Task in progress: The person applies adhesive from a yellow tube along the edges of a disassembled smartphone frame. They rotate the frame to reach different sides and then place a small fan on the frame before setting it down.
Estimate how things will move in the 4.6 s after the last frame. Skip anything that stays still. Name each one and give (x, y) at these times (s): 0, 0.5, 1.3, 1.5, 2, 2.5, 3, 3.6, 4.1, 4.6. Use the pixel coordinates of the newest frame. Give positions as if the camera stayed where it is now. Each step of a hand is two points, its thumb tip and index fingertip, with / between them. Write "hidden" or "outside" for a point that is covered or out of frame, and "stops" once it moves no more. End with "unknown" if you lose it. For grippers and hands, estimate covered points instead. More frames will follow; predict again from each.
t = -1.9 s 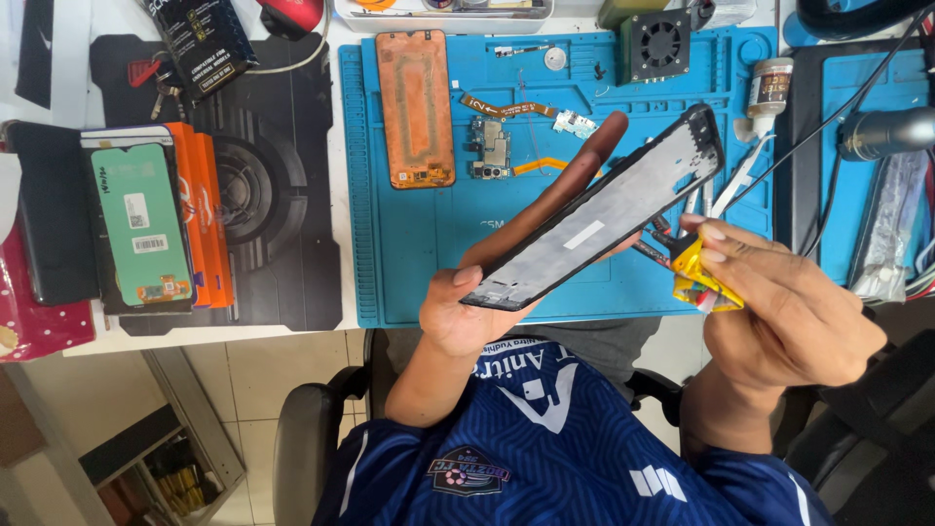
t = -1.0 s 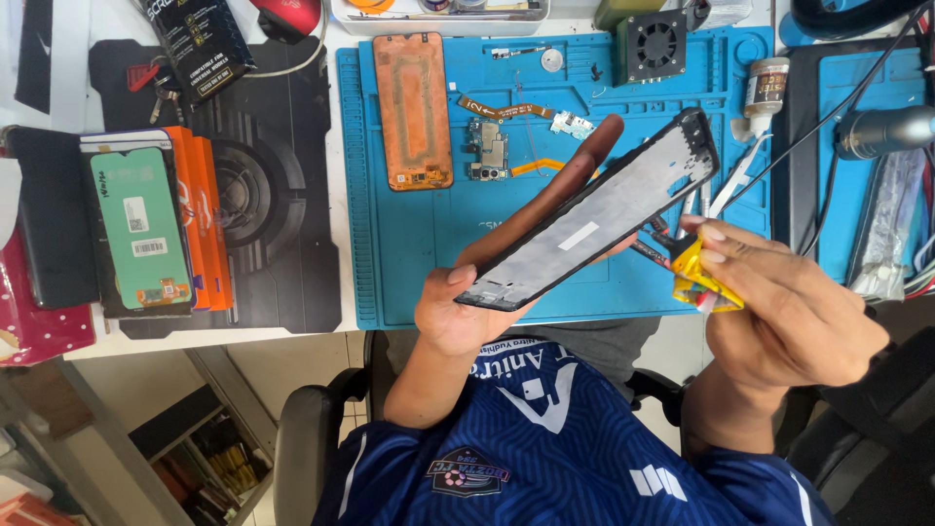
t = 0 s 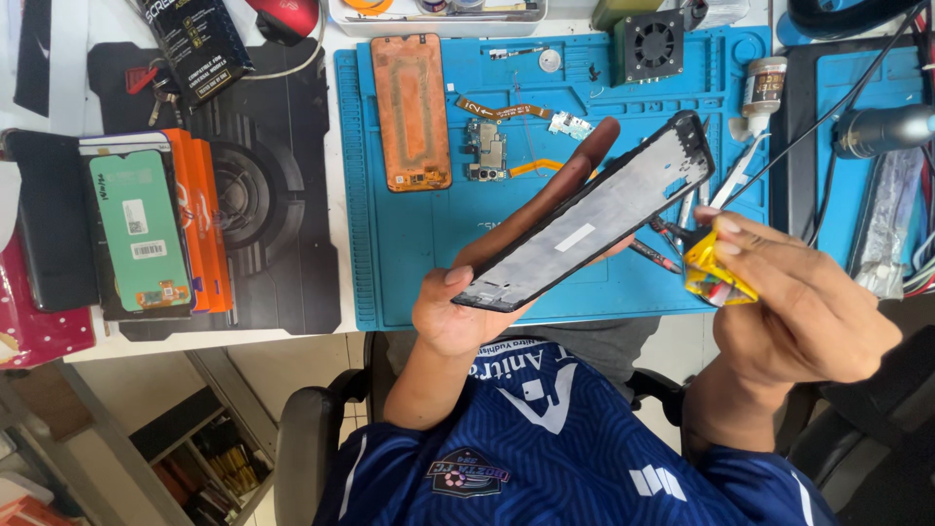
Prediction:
yellow adhesive tube: (713, 267) (709, 270) (716, 269) (727, 262) (722, 264) (724, 264) (735, 254) (743, 249) stops
right hand: (729, 250)/(730, 240) (733, 244)/(730, 237) (740, 241)/(734, 237) (741, 237)/(741, 233) (742, 244)/(742, 234) (739, 238)/(741, 231) (734, 241)/(746, 232) (749, 233)/(756, 222) (759, 231)/(766, 223) (759, 232)/(769, 223)

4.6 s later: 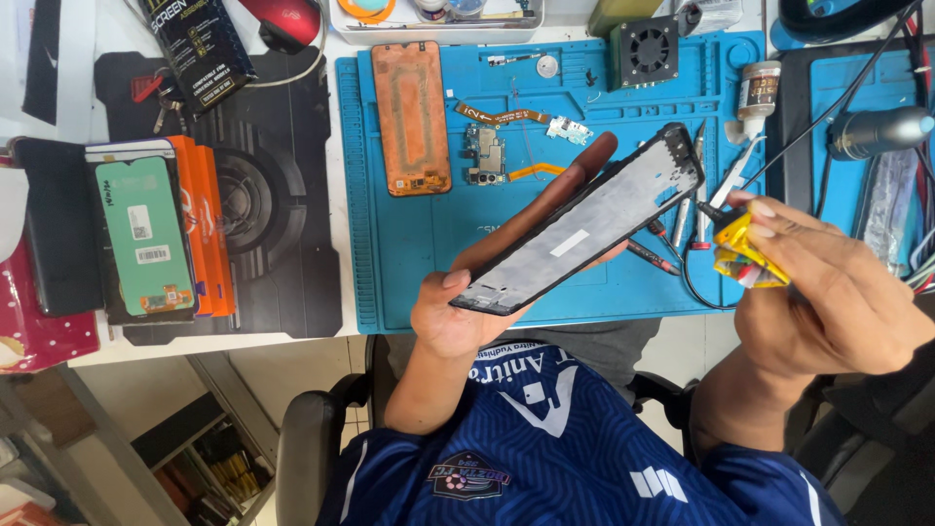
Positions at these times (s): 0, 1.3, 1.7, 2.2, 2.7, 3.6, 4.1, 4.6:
smartphone frame with silver plate: (581, 226) (582, 229) (528, 214) (548, 239) (577, 282) (569, 304) stops
yellow adhesive tube: (745, 248) (768, 243) (810, 253) (807, 229) (843, 262) (667, 305) (653, 301) (659, 300)
left hand: (454, 273)/(580, 167) (455, 276)/(579, 168) (429, 287)/(525, 162) (452, 301)/(568, 165) (501, 318)/(599, 194) (511, 348)/(552, 282) stops
right hand: (756, 232)/(765, 223) (779, 237)/(796, 220) (781, 263)/(817, 231) (797, 253)/(792, 222) (834, 279)/(830, 241) (628, 282)/(689, 292) (615, 280)/(672, 280) (618, 279)/(674, 283)

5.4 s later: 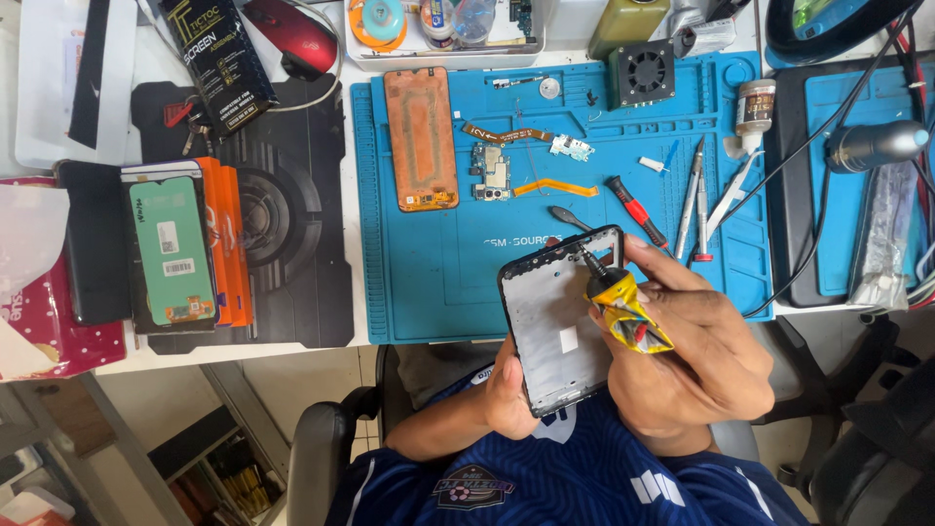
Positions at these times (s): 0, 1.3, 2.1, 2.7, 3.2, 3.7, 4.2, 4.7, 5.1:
yellow adhesive tube: (624, 307) (629, 307) (625, 307) (626, 308) (637, 305) (647, 304) stops
right hand: (590, 292)/(637, 287) (599, 289)/(641, 290) (595, 289)/(637, 293) (601, 293)/(641, 292) (610, 290)/(649, 291) (612, 290)/(652, 294) (611, 293)/(651, 298) stops

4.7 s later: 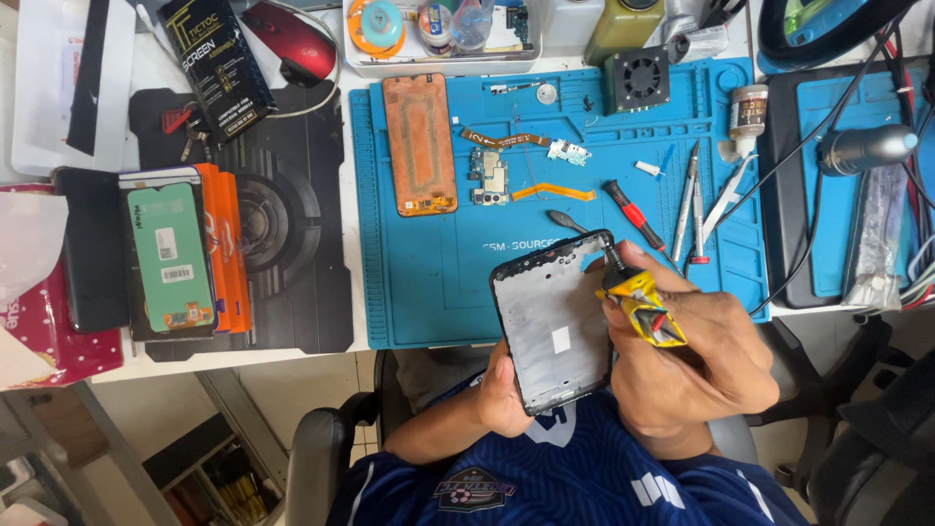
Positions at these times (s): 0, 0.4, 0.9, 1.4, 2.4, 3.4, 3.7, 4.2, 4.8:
smartphone frame with silver plate: (558, 321) (558, 322) (558, 321) (561, 320) (492, 258) (572, 290) (561, 286) (553, 292) (558, 286)
yellow adhesive tube: (641, 304) (643, 305) (645, 307) (664, 307) (660, 264) (695, 237) (664, 212) (645, 209) (795, 191)
left hand: (504, 360)/(551, 310) (504, 361)/(550, 310) (504, 360)/(551, 308) (508, 357)/(564, 302) (408, 281)/(494, 204) (461, 257)/(544, 240) (462, 242)/(527, 241) (491, 262)/(519, 263) (526, 274)/(521, 242)
right hand: (611, 291)/(647, 300) (611, 292)/(650, 303) (614, 294)/(651, 305) (639, 294)/(674, 307) (680, 266)/(645, 250) (710, 211)/(671, 199) (667, 193)/(636, 180) (635, 198)/(625, 186) (790, 187)/(793, 162)

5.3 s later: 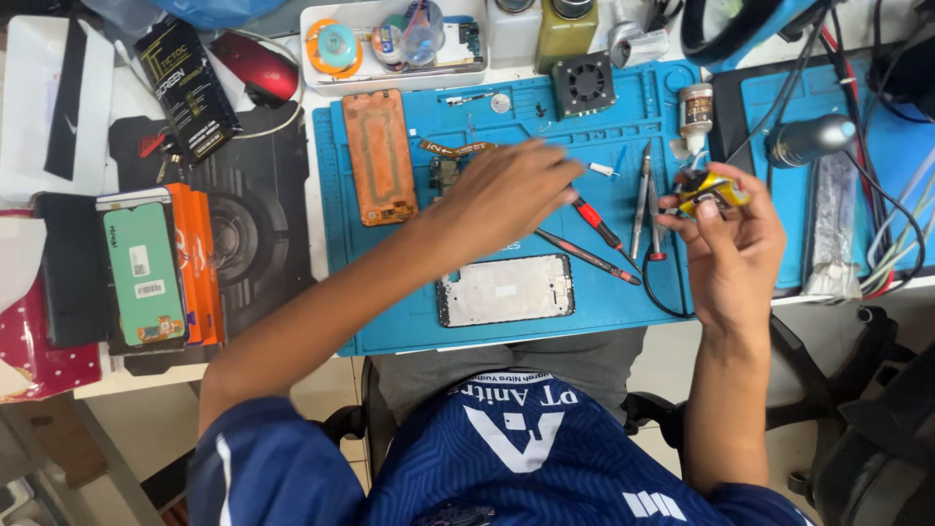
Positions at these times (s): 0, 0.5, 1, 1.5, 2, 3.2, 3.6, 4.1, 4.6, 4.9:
yellow adhesive tube: (707, 191) (730, 186) (674, 207) (635, 225) (633, 230) (637, 259) (625, 258) (612, 262) (625, 239) (616, 245)
small white tube cap: (600, 168) (615, 166) (577, 215) (550, 244) (548, 248) (549, 245) (543, 249) (558, 235) (572, 222) (579, 238)
left hand: (566, 202)/(564, 182) (620, 178)/(617, 161) (578, 225)/(586, 195) (548, 249)/(552, 221) (542, 251)/(547, 227) (540, 263)/(556, 232) (530, 259)/(547, 235) (534, 262)/(564, 240) (550, 257)/(561, 193) (550, 251)/(571, 225)
right hand: (702, 191)/(712, 153) (735, 192)/(724, 156) (687, 202)/(648, 163) (646, 229)/(614, 188) (639, 238)/(611, 197) (630, 258)/(623, 225) (605, 266)/(608, 228) (585, 266)/(596, 230) (613, 239)/(615, 212) (597, 252)/(605, 226)

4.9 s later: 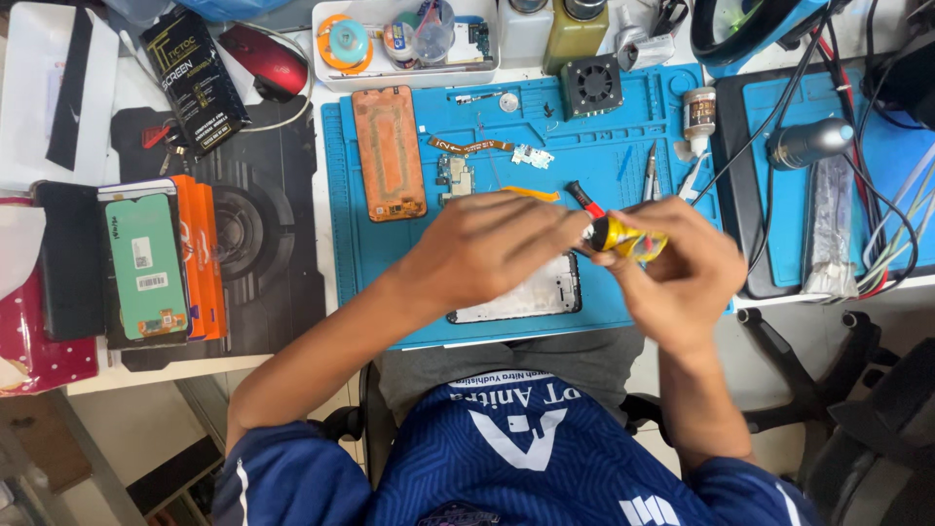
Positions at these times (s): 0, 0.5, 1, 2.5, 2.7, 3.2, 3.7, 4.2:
yellow adhesive tube: (625, 237) (613, 256) (634, 195) (609, 148) stops
small white tube cap: (587, 231) (587, 211) (587, 193) (591, 131) stops
small black and green fan: (590, 86) (590, 86) (590, 86) (555, 75) (556, 74) (565, 106) (545, 177) (514, 251)
black smartphone: (69, 260) (69, 260) (69, 260) (77, 247) (28, 251) (68, 280) outside (94, 133)
left hand: (561, 241)/(585, 214) (580, 238)/(584, 229) (579, 224)/(558, 209) (67, 196)/(26, 162) (28, 208)/outside (86, 252)/(67, 236) outside (83, 161)/(174, 98)
right hand: (606, 244)/(615, 218) (612, 253)/(622, 237) (621, 211)/(625, 177) (582, 109)/(557, 29) (579, 109)/(558, 29) (580, 145)/(590, 58) (565, 210)/(566, 129) (533, 278)/(528, 197)

